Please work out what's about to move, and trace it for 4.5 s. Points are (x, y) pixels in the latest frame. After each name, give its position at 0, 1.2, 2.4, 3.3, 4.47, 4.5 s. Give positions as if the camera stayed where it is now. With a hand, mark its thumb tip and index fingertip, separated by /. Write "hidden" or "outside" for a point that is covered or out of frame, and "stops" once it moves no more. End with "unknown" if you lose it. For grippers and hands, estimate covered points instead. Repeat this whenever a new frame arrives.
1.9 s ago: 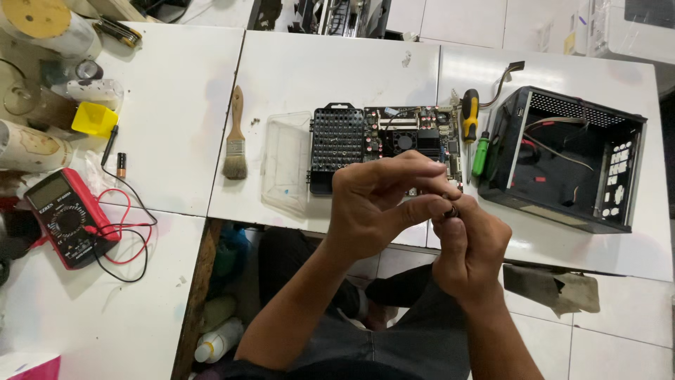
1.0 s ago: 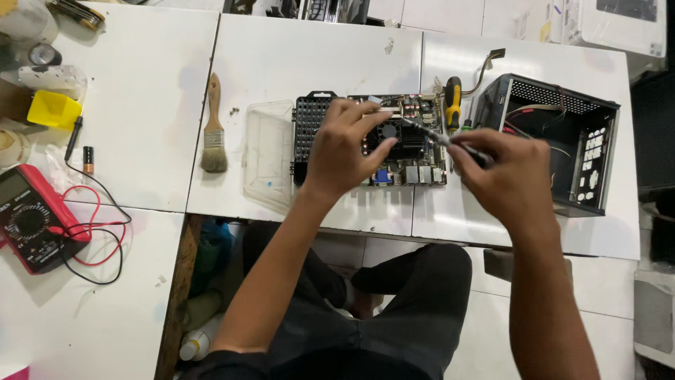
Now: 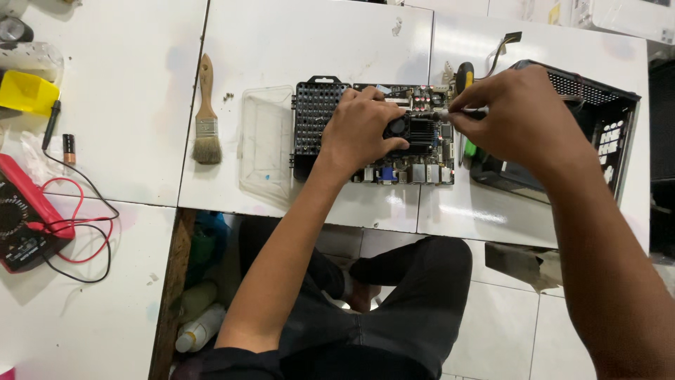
black and silver precision screwdriver: (451, 114) (429, 106) (426, 105) stops
left hand: (406, 148)/(401, 115) (404, 152)/(397, 124) (404, 153)/(398, 122) (404, 155)/(393, 130) stops
right hand: (450, 117)/(450, 111) (424, 111)/(474, 107) (430, 100)/(463, 105) (415, 117)/(461, 106) (428, 106)/(464, 106) (428, 109)/(463, 106)

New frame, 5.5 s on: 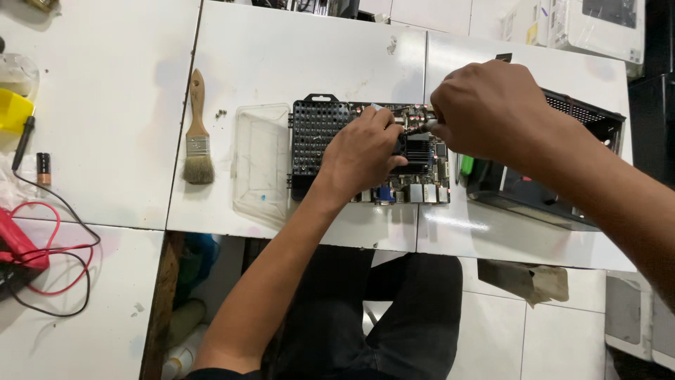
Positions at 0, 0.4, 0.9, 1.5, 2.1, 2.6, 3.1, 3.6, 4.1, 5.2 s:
right hand: (434, 127)/(467, 130) (453, 110)/(455, 121) (426, 123)/(467, 127) (430, 130)/(467, 136) (433, 130)/(468, 126) (424, 123)/(461, 121) (452, 108)/(448, 121) (424, 116)/(424, 124) (420, 133)/(465, 131) (445, 134)/(476, 142)

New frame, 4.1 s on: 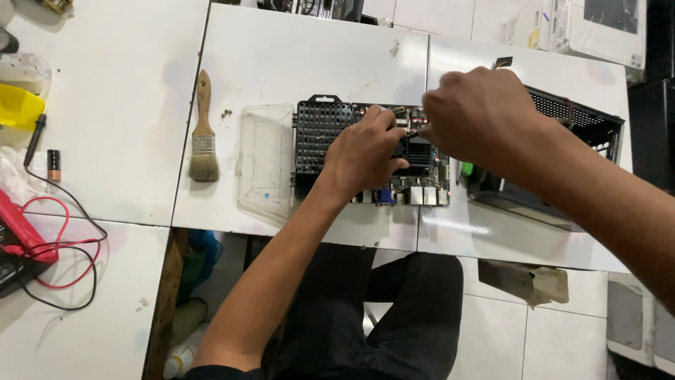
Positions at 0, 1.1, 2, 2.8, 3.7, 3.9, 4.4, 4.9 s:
black and silver precision screwdriver: (423, 130) (439, 131) (432, 116) (454, 98) (436, 127) (437, 124) (429, 130) (421, 130)
right hand: (421, 134)/(464, 132) (444, 135)/(475, 144) (434, 104)/(431, 95) (449, 89)/(480, 74) (451, 127)/(465, 141) (447, 124)/(443, 129) (433, 126)/(455, 128) (443, 119)/(454, 124)

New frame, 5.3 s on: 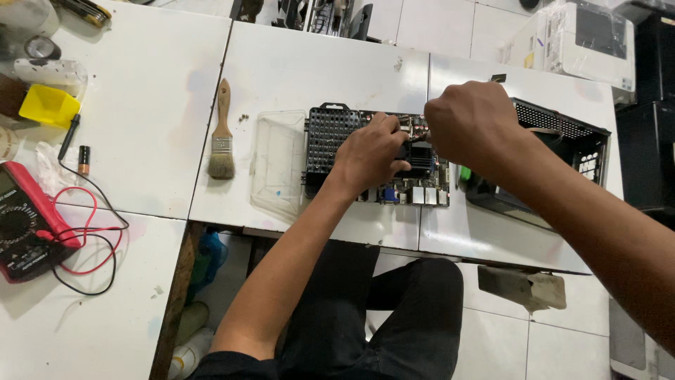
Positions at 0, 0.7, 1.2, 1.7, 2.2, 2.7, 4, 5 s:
right hand: (445, 129)/(457, 137) (451, 133)/(461, 139) (449, 136)/(460, 142) (444, 136)/(454, 145) (436, 132)/(457, 133) (438, 138)/(448, 144) (438, 134)/(442, 136) (455, 139)/(458, 142)

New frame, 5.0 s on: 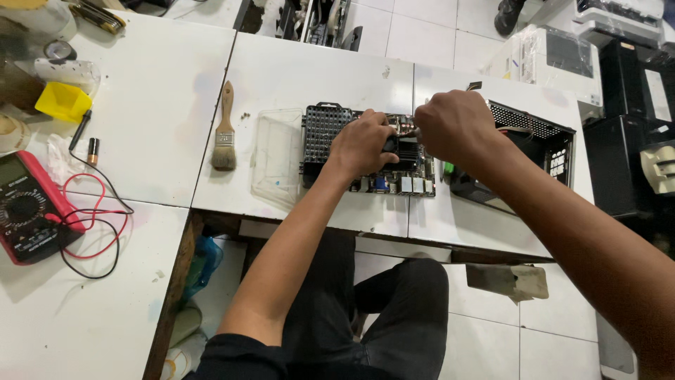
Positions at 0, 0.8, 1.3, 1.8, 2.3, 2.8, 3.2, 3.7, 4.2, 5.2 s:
black and silver precision screwdriver: (411, 133) (438, 129) (427, 126) (411, 142) (414, 136) (420, 136) (434, 139) (445, 130) (457, 131) (483, 131)
motherboard with black fan and heatsink: (392, 154) (393, 152) (396, 154) (394, 152) (395, 151) (394, 152) (393, 155) (395, 155) (392, 153) (409, 146)
left hand: (395, 160)/(392, 135) (396, 160)/(392, 133) (386, 111)/(378, 76) (379, 129)/(383, 88) (388, 176)/(379, 158) (394, 207)/(389, 184) (392, 194)/(391, 174) (398, 189)/(407, 174) (398, 194)/(400, 177) (403, 185)/(407, 187)
right hand: (436, 132)/(439, 135) (438, 136)/(438, 125) (405, 148)/(420, 137) (396, 161)/(405, 134) (398, 161)/(408, 130) (418, 148)/(423, 133) (436, 151)/(433, 136) (450, 135)/(452, 127) (461, 134)/(465, 125) (492, 139)/(502, 132)

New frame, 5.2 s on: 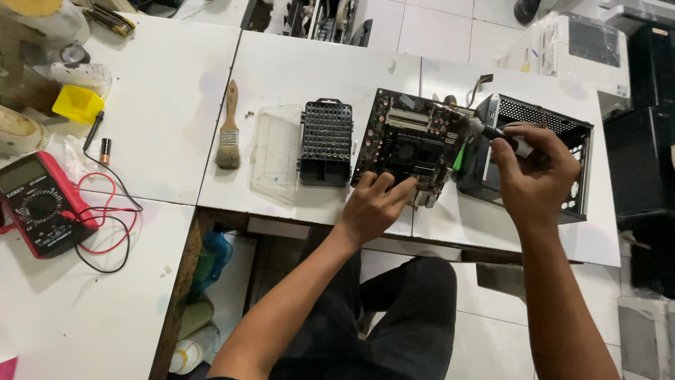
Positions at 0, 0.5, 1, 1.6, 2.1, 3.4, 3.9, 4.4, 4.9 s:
black and silver precision screwdriver: (487, 131) (489, 137) (489, 139) (490, 141) (484, 143) (435, 143) (410, 143) (406, 144) (436, 172)
motherboard with black fan and heatsink: (411, 147) (408, 148) (417, 149) (416, 149) (415, 149) (396, 152) (396, 153) (395, 151) (388, 150)
left hand: (405, 186)/(409, 188) (411, 186)/(407, 189) (413, 191)/(409, 193) (409, 189)/(412, 189) (411, 190)/(410, 191) (403, 189)/(409, 174) (408, 195)/(405, 175) (409, 195)/(404, 174) (407, 154)/(398, 136)
right hand: (497, 139)/(507, 132) (500, 143)/(510, 139) (501, 147)/(509, 143) (501, 148)/(510, 145) (498, 149)/(504, 146) (431, 147)/(442, 145) (409, 150)/(418, 147) (405, 151)/(413, 148) (454, 181)/(451, 177)

